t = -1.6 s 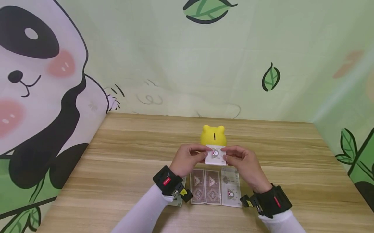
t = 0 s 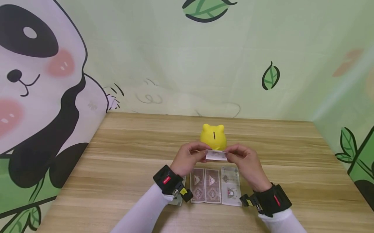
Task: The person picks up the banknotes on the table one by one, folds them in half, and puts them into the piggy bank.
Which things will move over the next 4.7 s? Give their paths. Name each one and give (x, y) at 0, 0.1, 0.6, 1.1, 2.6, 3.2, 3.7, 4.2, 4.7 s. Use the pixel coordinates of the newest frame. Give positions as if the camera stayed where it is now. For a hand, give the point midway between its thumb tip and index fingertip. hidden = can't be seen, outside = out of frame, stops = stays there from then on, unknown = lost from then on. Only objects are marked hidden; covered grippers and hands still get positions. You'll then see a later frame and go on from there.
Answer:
left hand: (205, 148) (205, 149) (205, 149) (206, 148) (207, 150) (206, 150) (211, 155) stops
right hand: (221, 150) (220, 150) (219, 151) (221, 150) (219, 151) (217, 153) (214, 156) stops

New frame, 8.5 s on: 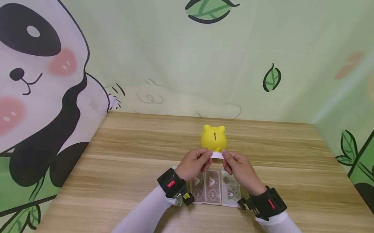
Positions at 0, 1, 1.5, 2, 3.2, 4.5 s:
pale lilac-white toy banknote: (217, 155) (216, 154) (217, 156) (220, 154) (229, 149) (219, 137)
left hand: (208, 155) (210, 151) (211, 151) (210, 149) (214, 149) (211, 151)
right hand: (218, 155) (215, 153) (215, 154) (217, 151) (225, 147) (213, 135)

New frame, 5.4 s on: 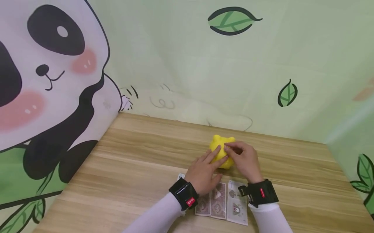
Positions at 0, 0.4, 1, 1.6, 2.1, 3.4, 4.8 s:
pale blue-white toy banknote: (181, 177) (181, 177) (181, 177) (181, 177) (181, 177) (181, 177) (189, 181)
right hand: (220, 144) (220, 145) (221, 144) (221, 144) (220, 144) (199, 170) (204, 168)

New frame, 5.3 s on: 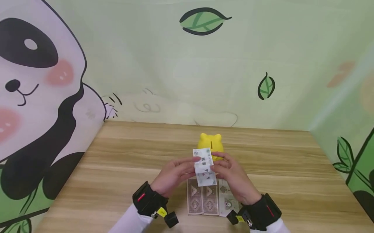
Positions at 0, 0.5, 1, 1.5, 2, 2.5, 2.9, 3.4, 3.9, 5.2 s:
pale blue-white toy banknote: (205, 167) (217, 157) (219, 155) (216, 156) (217, 162) (219, 157) (217, 154) stops
left hand: (195, 158) (210, 148) (210, 150) (209, 152) (208, 151) (206, 150) (205, 149) (205, 148) (204, 147) (205, 150)
right hand: (208, 156) (221, 147) (222, 146) (218, 151) stops

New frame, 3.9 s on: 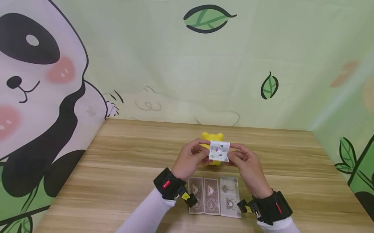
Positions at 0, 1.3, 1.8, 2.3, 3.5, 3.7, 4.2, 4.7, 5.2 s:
pale blue-white toy banknote: (219, 151) (218, 153) (219, 153) (220, 153) (217, 156) (218, 156) (217, 158) stops
left hand: (207, 146) (207, 150) (207, 149) (208, 148) (208, 150) (210, 152) (213, 158) (214, 159) (212, 161)
right hand: (223, 147) (221, 149) (221, 150) (222, 149) (220, 151) (218, 152) (215, 153) (215, 156) (213, 156)

